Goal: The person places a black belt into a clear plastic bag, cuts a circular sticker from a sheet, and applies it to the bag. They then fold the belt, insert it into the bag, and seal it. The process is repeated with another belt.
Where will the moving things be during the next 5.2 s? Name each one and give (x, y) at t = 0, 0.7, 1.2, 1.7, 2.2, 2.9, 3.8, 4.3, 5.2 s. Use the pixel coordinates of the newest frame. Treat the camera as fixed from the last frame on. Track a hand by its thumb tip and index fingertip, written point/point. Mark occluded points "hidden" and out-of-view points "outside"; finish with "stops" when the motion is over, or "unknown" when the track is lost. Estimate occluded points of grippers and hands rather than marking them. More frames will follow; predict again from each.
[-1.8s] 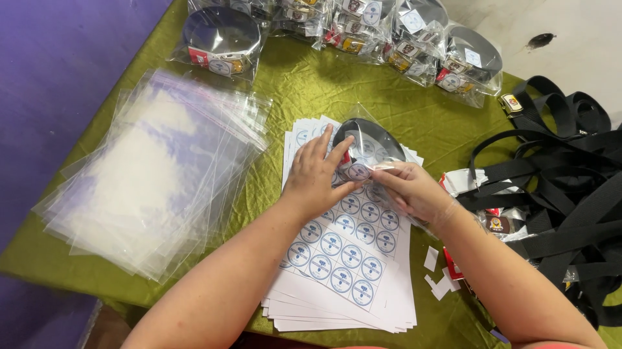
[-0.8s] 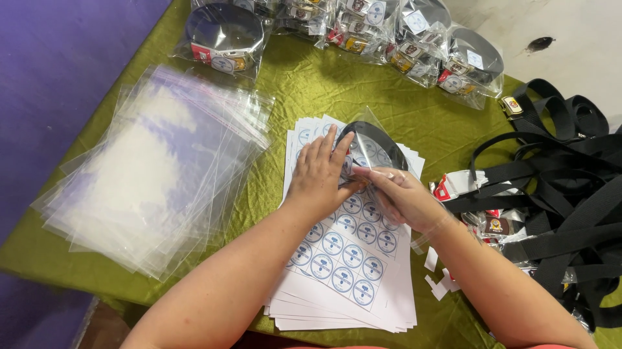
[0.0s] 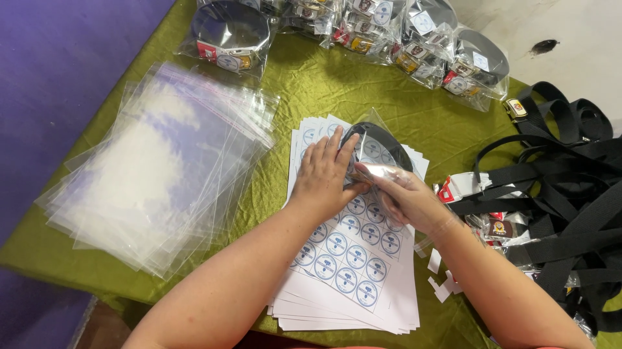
coiled black belt in clear plastic bag: (375, 158) (377, 157) (381, 147) (375, 145) (371, 149) (362, 155) (387, 125) (390, 125) (388, 120)
left hand: (366, 187)/(356, 135) (359, 185)/(348, 134) (369, 176)/(360, 145) (387, 94)/(374, 102) (389, 117)/(376, 114) (369, 120)/(359, 121) (363, 83)/(367, 91) (369, 83)/(369, 88) (374, 79)/(367, 83)
right hand: (377, 176)/(359, 166) (426, 190)/(411, 174) (477, 171)/(485, 166) (416, 173)/(413, 176) (416, 167)/(410, 172) (399, 151)/(395, 155) (450, 116)/(445, 118) (454, 117)/(450, 117) (448, 116)/(441, 118)

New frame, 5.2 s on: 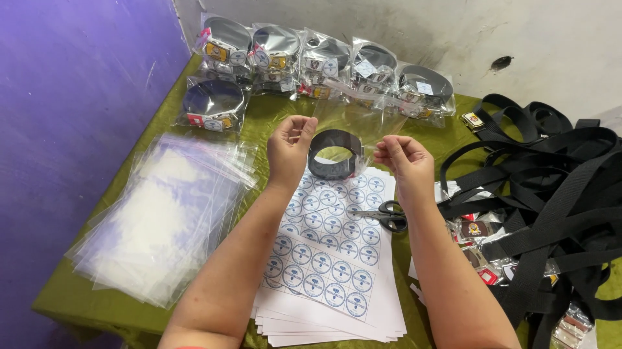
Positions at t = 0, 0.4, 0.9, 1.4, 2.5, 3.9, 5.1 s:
coiled black belt in clear plastic bag: (337, 150) (337, 153) (336, 157) (335, 163) (343, 143) (349, 142) (439, 57)
left hand: (315, 120)/(313, 125) (305, 122)/(306, 134) (304, 130)/(300, 145) (307, 129)/(306, 139) (319, 124)/(327, 132) (326, 135)/(332, 145) (338, 169)/(324, 155)
right hand: (387, 139)/(384, 141) (393, 139)/(389, 149) (390, 155)/(378, 147) (344, 182)/(356, 139) (372, 149)/(362, 150) (371, 150)/(370, 153) (461, 59)/(460, 67)

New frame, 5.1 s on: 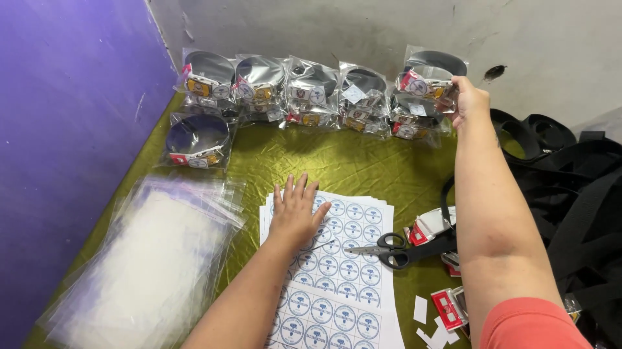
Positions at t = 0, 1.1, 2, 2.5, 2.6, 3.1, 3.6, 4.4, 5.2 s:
coiled black belt in clear plastic bag: (430, 77) (417, 95) (420, 104) stops
black belt with brown buckle and red tag: hidden hidden hidden hidden hidden hidden (592, 209) (583, 170) (348, 198)
left hand: (331, 203)/(316, 186) (330, 204)/(316, 187) (329, 206)/(316, 181) (327, 207)/(315, 181) (328, 207)/(315, 183) (337, 208)/(332, 182) (339, 210)/(334, 185) (387, 229)/(388, 191) (325, 158)/(334, 154)
right hand: (453, 77)/(453, 85) (439, 99)/(441, 103) (510, 128)/(513, 95) (505, 197)/(503, 178) (459, 208)/(461, 195) (454, 205)/(446, 193) (566, 192)/(573, 182) outside (355, 254)/(350, 246)

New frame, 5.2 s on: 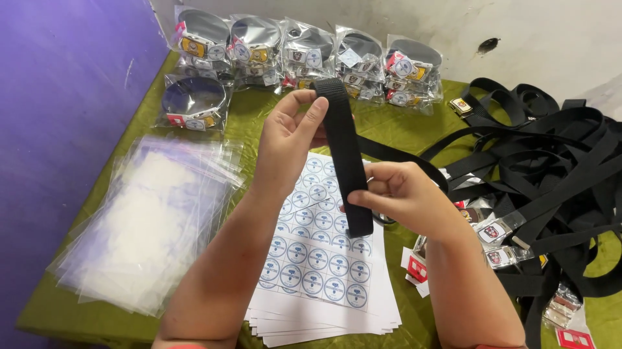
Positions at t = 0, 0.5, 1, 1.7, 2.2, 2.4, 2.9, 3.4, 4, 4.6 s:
black belt with brown buckle and red tag: (345, 141) (392, 131) (344, 116) (340, 115) (338, 132) (340, 142) (356, 155) (356, 157) (360, 165) (352, 163)
left hand: (325, 100)/(332, 99) (378, 183)/(378, 182) (358, 142)/(352, 153) (368, 150)/(365, 151) (340, 126)/(340, 115) (340, 129)/(341, 116) (354, 164)/(355, 152) (353, 179)/(353, 163) (363, 160)/(363, 152) (350, 141)/(354, 136)
right hand: (350, 193)/(345, 187) (418, 128)/(410, 130) (369, 178)/(367, 177) (367, 170)/(367, 171) (347, 209)/(345, 210) (343, 217)/(345, 219) (350, 184)/(354, 183) (379, 167)/(357, 162) (368, 183)/(369, 185) (346, 230)/(350, 231)

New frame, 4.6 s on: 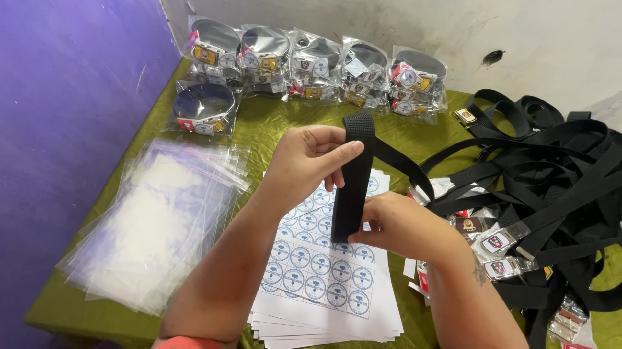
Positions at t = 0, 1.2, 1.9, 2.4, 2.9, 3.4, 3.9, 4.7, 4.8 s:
black belt with brown buckle and red tag: (356, 170) (371, 192) (368, 190) (366, 185) (346, 187) (334, 184) (335, 182) (346, 186) (348, 186)
left hand: (354, 148)/(358, 143) (354, 210)/(351, 202) (333, 210)/(331, 199) (357, 167)/(370, 166) (364, 150)/(376, 147) (351, 139)/(363, 138) (353, 135)/(362, 135) (363, 157)/(372, 168) (365, 160)/(368, 174)
right hand: (349, 236)/(352, 237) (391, 172)/(394, 155) (401, 170)/(407, 154) (363, 183)/(369, 172) (336, 213)/(340, 211) (323, 231)/(324, 225) (325, 226)/(340, 226) (406, 158)/(372, 127) (417, 152)/(375, 129)

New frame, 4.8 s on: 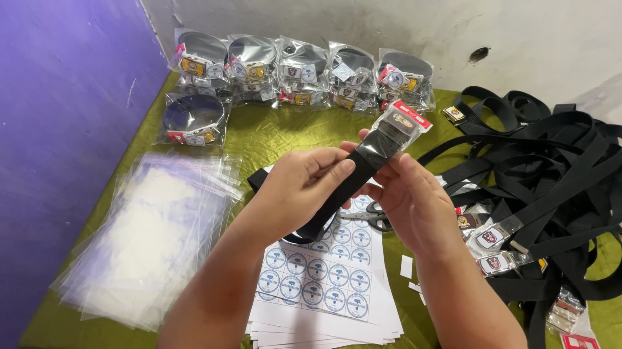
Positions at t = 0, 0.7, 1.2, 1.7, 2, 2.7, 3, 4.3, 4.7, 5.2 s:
black belt with brown buckle and red tag: (337, 194) (351, 204) (347, 205) (346, 197) (346, 201) (336, 201) (337, 201) (326, 153) (286, 164) (283, 176)
left hand: (352, 167)/(357, 181) (330, 156)/(329, 166) (361, 180)/(346, 183) (352, 168)/(342, 181) (339, 153)/(338, 162) (345, 160)/(347, 148) (347, 163)/(345, 148) (316, 167)/(321, 127) (268, 138)/(256, 82) (228, 135)/(224, 128)
right hand: (403, 157)/(361, 136) (399, 156)/(373, 143) (393, 158)/(367, 143) (391, 160)/(368, 147) (389, 164)/(367, 159) (354, 186)/(336, 172) (353, 184)/(335, 168) (448, 123)/(456, 117) (403, 158)/(403, 152) (357, 171)/(363, 155)

